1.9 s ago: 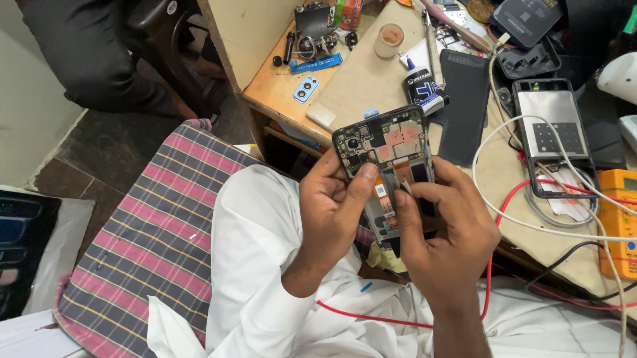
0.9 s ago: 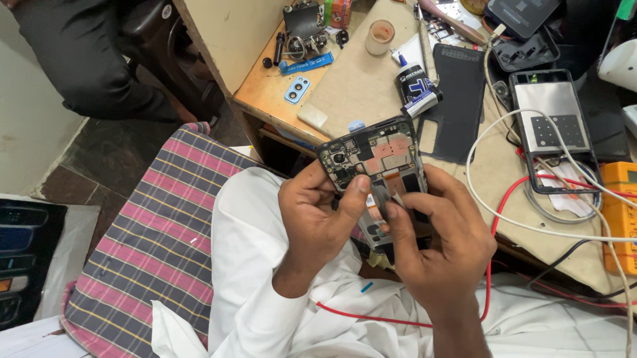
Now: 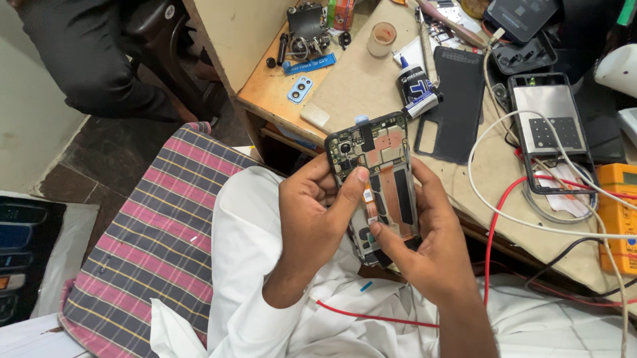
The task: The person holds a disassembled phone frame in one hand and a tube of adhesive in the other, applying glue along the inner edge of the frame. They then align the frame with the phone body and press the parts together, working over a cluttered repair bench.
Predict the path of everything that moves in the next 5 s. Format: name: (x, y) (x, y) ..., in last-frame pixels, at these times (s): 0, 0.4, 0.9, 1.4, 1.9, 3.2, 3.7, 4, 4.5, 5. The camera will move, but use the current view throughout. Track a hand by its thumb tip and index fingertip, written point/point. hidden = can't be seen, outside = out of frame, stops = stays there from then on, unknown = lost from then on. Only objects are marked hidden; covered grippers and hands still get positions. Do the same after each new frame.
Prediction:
opened phone with exposed circuit board: (378, 187) (384, 191) (394, 199) (396, 196) (394, 205) (403, 230) (394, 234) (375, 226) (384, 241) (386, 242)
left hand: (362, 173)/(368, 158) (368, 184)/(374, 169) (382, 210)/(388, 183) (380, 218)/(397, 192) (380, 226)/(391, 185) (391, 254)/(400, 208) (383, 238)/(394, 210) (356, 222)/(371, 203) (355, 236)/(370, 207) (358, 232)/(376, 213)
right hand: (375, 230)/(406, 158) (375, 214)/(390, 180) (387, 209)/(395, 194) (392, 213)/(403, 182) (391, 222)/(402, 190) (413, 245)/(407, 211) (414, 250)/(399, 208) (364, 277)/(420, 205) (376, 280)/(426, 225) (374, 284)/(431, 225)

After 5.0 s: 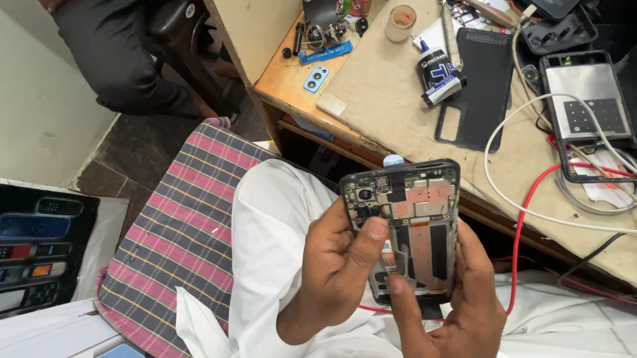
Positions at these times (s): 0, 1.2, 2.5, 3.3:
opened phone with exposed circuit board: (407, 233) (399, 234) (390, 221) (401, 224)
left hand: (377, 222)/(397, 203) (373, 219)/(380, 193) (366, 227)/(376, 180) (379, 215)/(395, 200)
right hand: (394, 276)/(455, 216) (386, 281)/(454, 217) (383, 271)/(445, 217) (388, 249)/(404, 230)

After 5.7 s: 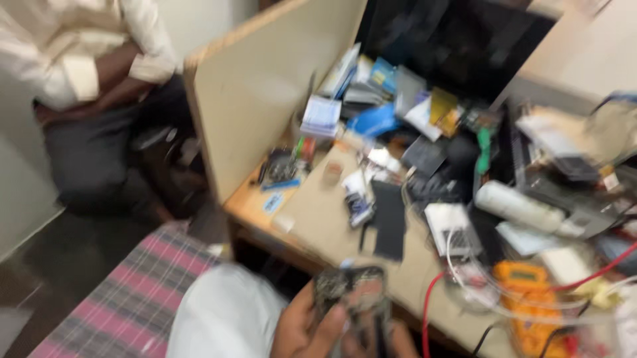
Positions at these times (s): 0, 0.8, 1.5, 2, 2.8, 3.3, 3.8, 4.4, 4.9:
opened phone with exposed circuit board: (353, 316) (375, 356) outside (352, 348) outside outside (344, 347) (347, 350) (342, 353)
left hand: (341, 305)/(350, 273) (356, 352)/(360, 315) (347, 351)/(351, 336) (334, 340)/(336, 330) outside/(334, 348) outside/(352, 335) (336, 344)/(341, 313) (336, 343)/(345, 313) (315, 334)/(339, 309)

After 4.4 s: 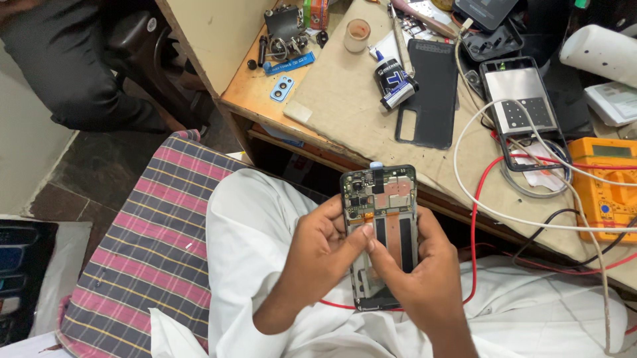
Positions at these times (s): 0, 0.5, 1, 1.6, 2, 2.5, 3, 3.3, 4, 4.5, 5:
opened phone with exposed circuit board: (382, 237) (377, 239) (379, 231) (387, 225) (388, 225) (394, 227) (398, 232) (394, 234) (403, 244) (402, 242) (367, 192)
left hand: (371, 231)/(379, 201) (347, 224)/(371, 198) (362, 241)/(369, 187) (374, 260)/(365, 184) (374, 250)/(374, 198) (376, 247)/(381, 203) (377, 234)/(384, 227) (371, 228)/(381, 229) (385, 243)/(384, 250) (383, 239)/(391, 241) (346, 196)/(361, 192)
right hand: (370, 247)/(385, 214) (348, 286)/(388, 209) (369, 284)/(390, 214) (375, 267)/(389, 227) (378, 268)/(389, 231) (382, 261)/(385, 241) (379, 258)/(379, 251) (374, 261)/(374, 258) (396, 234)/(407, 211) (398, 230)/(409, 207) (381, 257)/(388, 212)

